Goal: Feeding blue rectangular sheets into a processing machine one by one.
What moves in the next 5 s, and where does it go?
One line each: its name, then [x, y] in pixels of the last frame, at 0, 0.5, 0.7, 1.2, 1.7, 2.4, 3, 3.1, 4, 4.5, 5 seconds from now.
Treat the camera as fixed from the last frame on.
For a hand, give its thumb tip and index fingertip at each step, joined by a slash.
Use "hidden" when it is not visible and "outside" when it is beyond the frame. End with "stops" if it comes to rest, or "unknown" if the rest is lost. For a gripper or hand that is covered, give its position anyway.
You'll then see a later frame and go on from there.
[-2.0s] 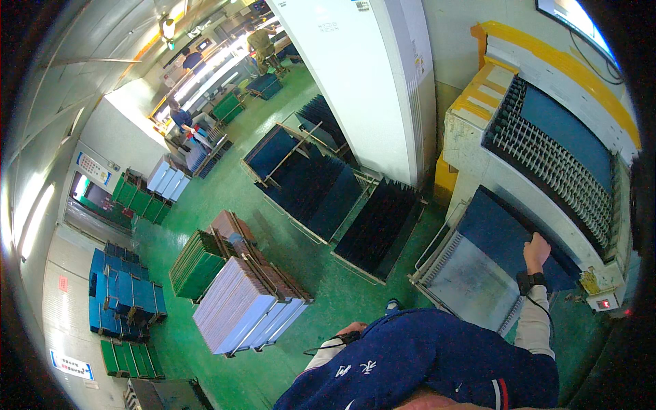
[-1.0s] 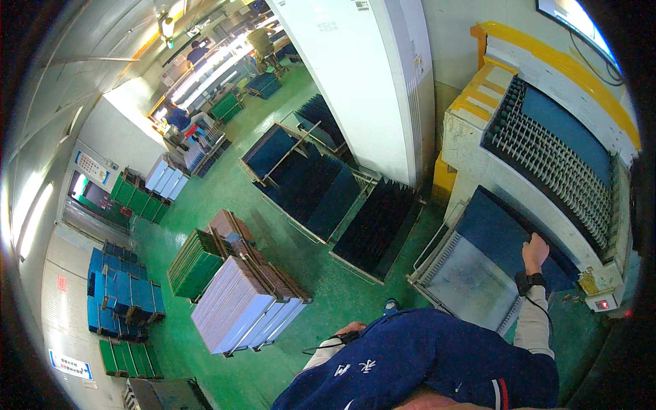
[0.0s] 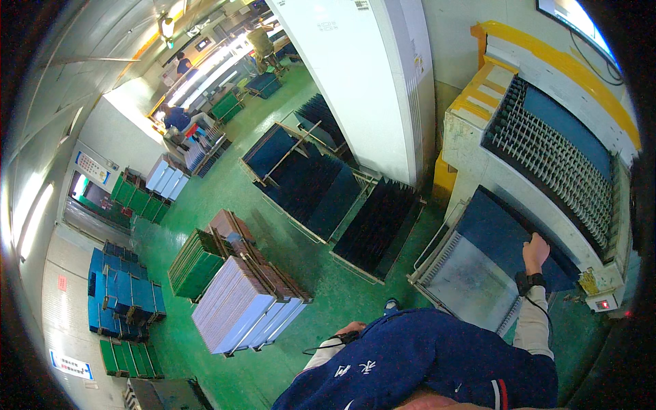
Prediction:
blue rectangular sheet: [507, 238] [507, 238] [507, 238] [507, 238] [507, 238] [508, 239] [507, 242] [507, 242] [560, 183] [571, 175] [568, 158]
right hand: [528, 245]/[535, 236] [528, 243]/[535, 238] [528, 244]/[535, 238] [528, 244]/[534, 238] [528, 244]/[534, 238] [529, 245]/[535, 239] [528, 248]/[534, 240] [527, 247]/[534, 236] [582, 246]/[588, 236] [575, 216]/[573, 220] [568, 194]/[566, 196]

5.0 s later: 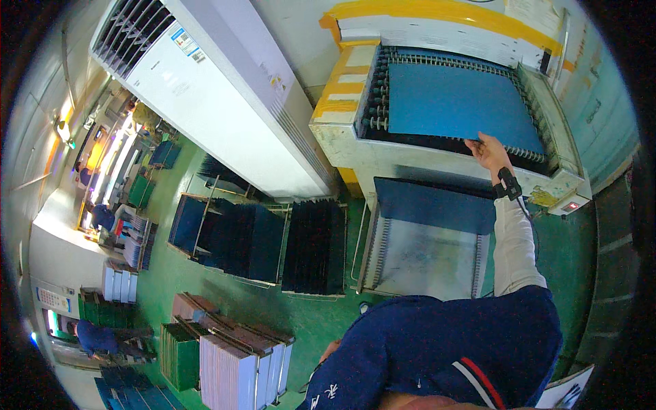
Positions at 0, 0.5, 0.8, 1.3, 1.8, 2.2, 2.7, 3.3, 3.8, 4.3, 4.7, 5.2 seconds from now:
blue rectangular sheet: [459, 102] [440, 107] stops
right hand: [479, 133]/[477, 136] [471, 139]/[466, 141] [451, 174]/[452, 174] [445, 200]/[446, 194] [448, 199]/[450, 190] [453, 198]/[456, 188] stops

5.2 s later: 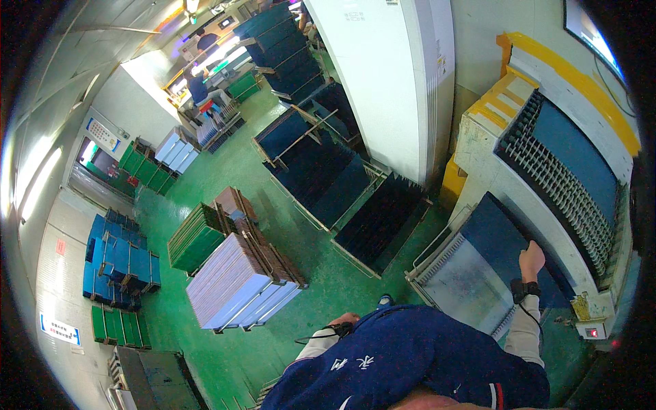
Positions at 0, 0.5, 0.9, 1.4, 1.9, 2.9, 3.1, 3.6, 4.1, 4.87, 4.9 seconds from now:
blue rectangular sheet: [507, 244] [508, 245] [508, 244] [507, 244] [507, 244] [507, 245] [508, 245] [509, 246] [537, 227] [571, 204] [571, 205]
right hand: [525, 251]/[531, 246] [526, 253]/[533, 247] [526, 253]/[533, 246] [525, 252]/[531, 245] [525, 252]/[532, 244] [525, 252]/[532, 243] [526, 253]/[533, 244] [525, 255]/[533, 244] [583, 247]/[591, 238] [575, 251]/[573, 252] [574, 250]/[572, 251]

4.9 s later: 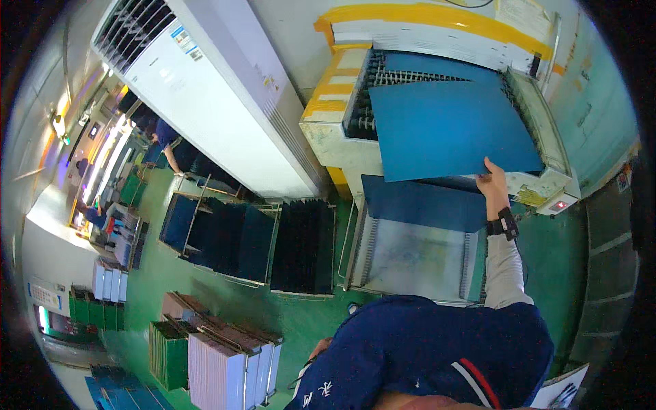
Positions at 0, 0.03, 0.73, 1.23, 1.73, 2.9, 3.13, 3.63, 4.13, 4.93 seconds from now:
blue rectangular sheet: [451, 128] [452, 128] [449, 114] [433, 103] stops
right hand: [485, 161]/[485, 163] [484, 161]/[484, 162] [472, 155]/[465, 158] [460, 163]/[455, 166] [438, 187]/[442, 184] [446, 197]/[451, 189] [444, 194]/[448, 186] stops

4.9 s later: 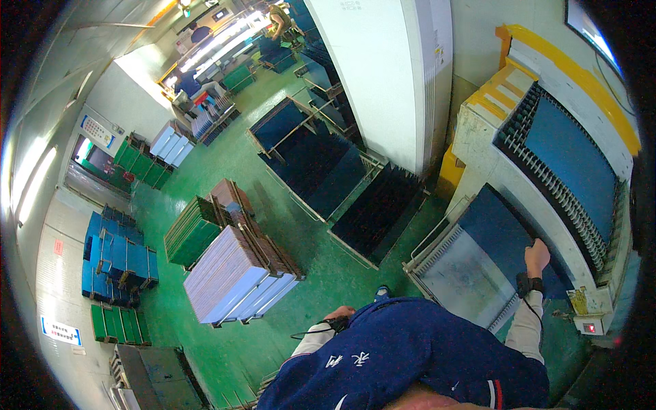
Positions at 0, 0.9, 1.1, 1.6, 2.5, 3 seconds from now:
blue rectangular sheet: [507, 237] [508, 236] [509, 238] [508, 237] [509, 239] [547, 219]
right hand: [531, 249]/[537, 244] [529, 249]/[536, 243] [532, 250]/[538, 244] [531, 249]/[537, 245] [536, 250]/[546, 240] [584, 255]/[587, 252]

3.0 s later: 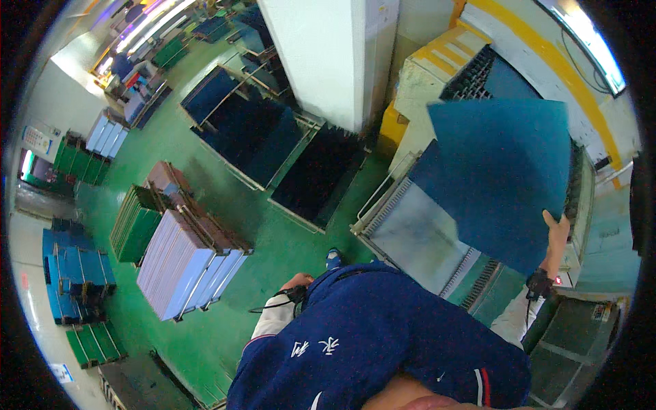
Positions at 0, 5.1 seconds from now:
blue rectangular sheet: [502, 174] [530, 144]
right hand: [545, 211]/[547, 209] [516, 181]/[495, 176]

